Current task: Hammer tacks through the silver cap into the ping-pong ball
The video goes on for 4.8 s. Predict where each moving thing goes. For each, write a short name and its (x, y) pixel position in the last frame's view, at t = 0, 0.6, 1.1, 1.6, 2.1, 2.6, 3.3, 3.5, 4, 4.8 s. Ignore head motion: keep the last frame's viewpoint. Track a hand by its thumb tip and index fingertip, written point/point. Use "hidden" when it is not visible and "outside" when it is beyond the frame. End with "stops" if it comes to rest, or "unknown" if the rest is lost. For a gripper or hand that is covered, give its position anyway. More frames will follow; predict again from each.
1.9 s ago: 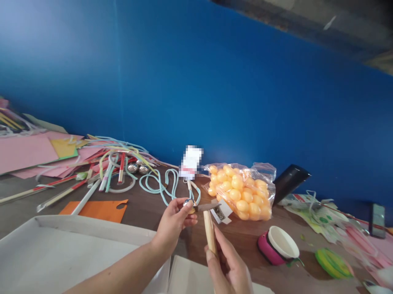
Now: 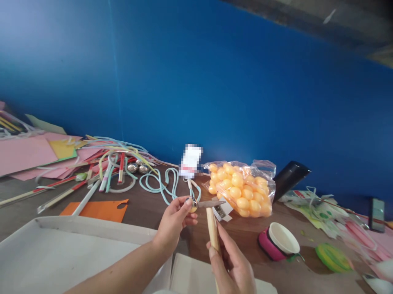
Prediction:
small hammer with wooden handle: (212, 231) (211, 231) (211, 232) (215, 231) (213, 231) (211, 231) (203, 243) (206, 259) stops
orange ping-pong ball with silver cap: (193, 206) (192, 206) (192, 206) (193, 206) (192, 206) (191, 206) (191, 204) (198, 211) (207, 233) (223, 226)
left hand: (192, 200)/(192, 199) (192, 200)/(192, 200) (192, 200)/(192, 200) (191, 200)/(192, 200) (192, 200)/(192, 200) (192, 199)/(191, 200) (190, 200)/(191, 199) (195, 203)/(199, 209) (206, 217)/(209, 223) (209, 217)/(210, 222)
right hand: (212, 245)/(214, 222) (211, 246)/(213, 223) (211, 245)/(213, 222) (213, 244)/(215, 222) (212, 246)/(215, 223) (212, 243)/(214, 221) (210, 248)/(207, 227) (215, 238)/(214, 221) (217, 234)/(208, 219) (227, 231)/(225, 221)

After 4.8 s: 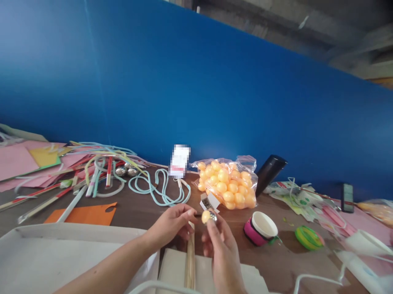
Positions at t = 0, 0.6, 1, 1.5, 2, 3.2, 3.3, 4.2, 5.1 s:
orange ping-pong ball with silver cap: (208, 217) (228, 213) (224, 214) (211, 218) (205, 219) (204, 219) (204, 219) (201, 221) (201, 221)
left hand: (194, 210)/(196, 216) (218, 206)/(215, 200) (217, 205)/(214, 201) (200, 215)/(201, 213) (195, 213)/(192, 213) (196, 217)/(196, 217) (195, 218)/(196, 216) (196, 220)/(197, 221) (195, 220)/(196, 222)
right hand: (211, 221)/(210, 213) (231, 216)/(229, 212) (226, 216)/(225, 213) (213, 219)/(211, 215) (204, 221)/(206, 213) (202, 222)/(207, 212) (202, 223)/(207, 212) (199, 226)/(204, 213) (199, 227)/(203, 214)

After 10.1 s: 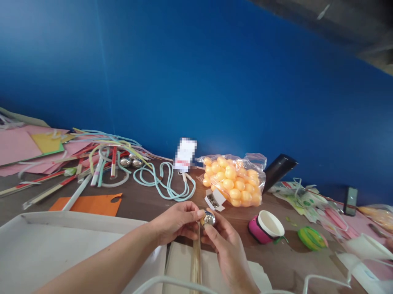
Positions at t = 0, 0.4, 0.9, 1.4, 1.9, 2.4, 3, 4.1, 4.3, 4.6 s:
small hammer with wooden handle: (196, 249) (196, 249) (196, 249) (200, 230) (220, 215) (212, 217) (213, 217) (212, 218) stops
orange ping-pong ball with silver cap: (208, 220) (207, 219) (204, 220) (192, 196) (189, 193) (189, 195) stops
left hand: (203, 212)/(199, 216) (206, 219)/(202, 217) (203, 212)/(210, 215) (187, 192)/(190, 196) (187, 191)/(187, 192) (189, 193)/(189, 194) (192, 194)/(189, 195) (189, 190)/(191, 186) stops
right hand: (209, 223)/(208, 210) (208, 225)/(208, 209) (207, 225)/(207, 208) (201, 242)/(201, 217) (216, 227)/(220, 211) (212, 233)/(218, 212) (213, 229)/(218, 211) (209, 229)/(215, 211) stops

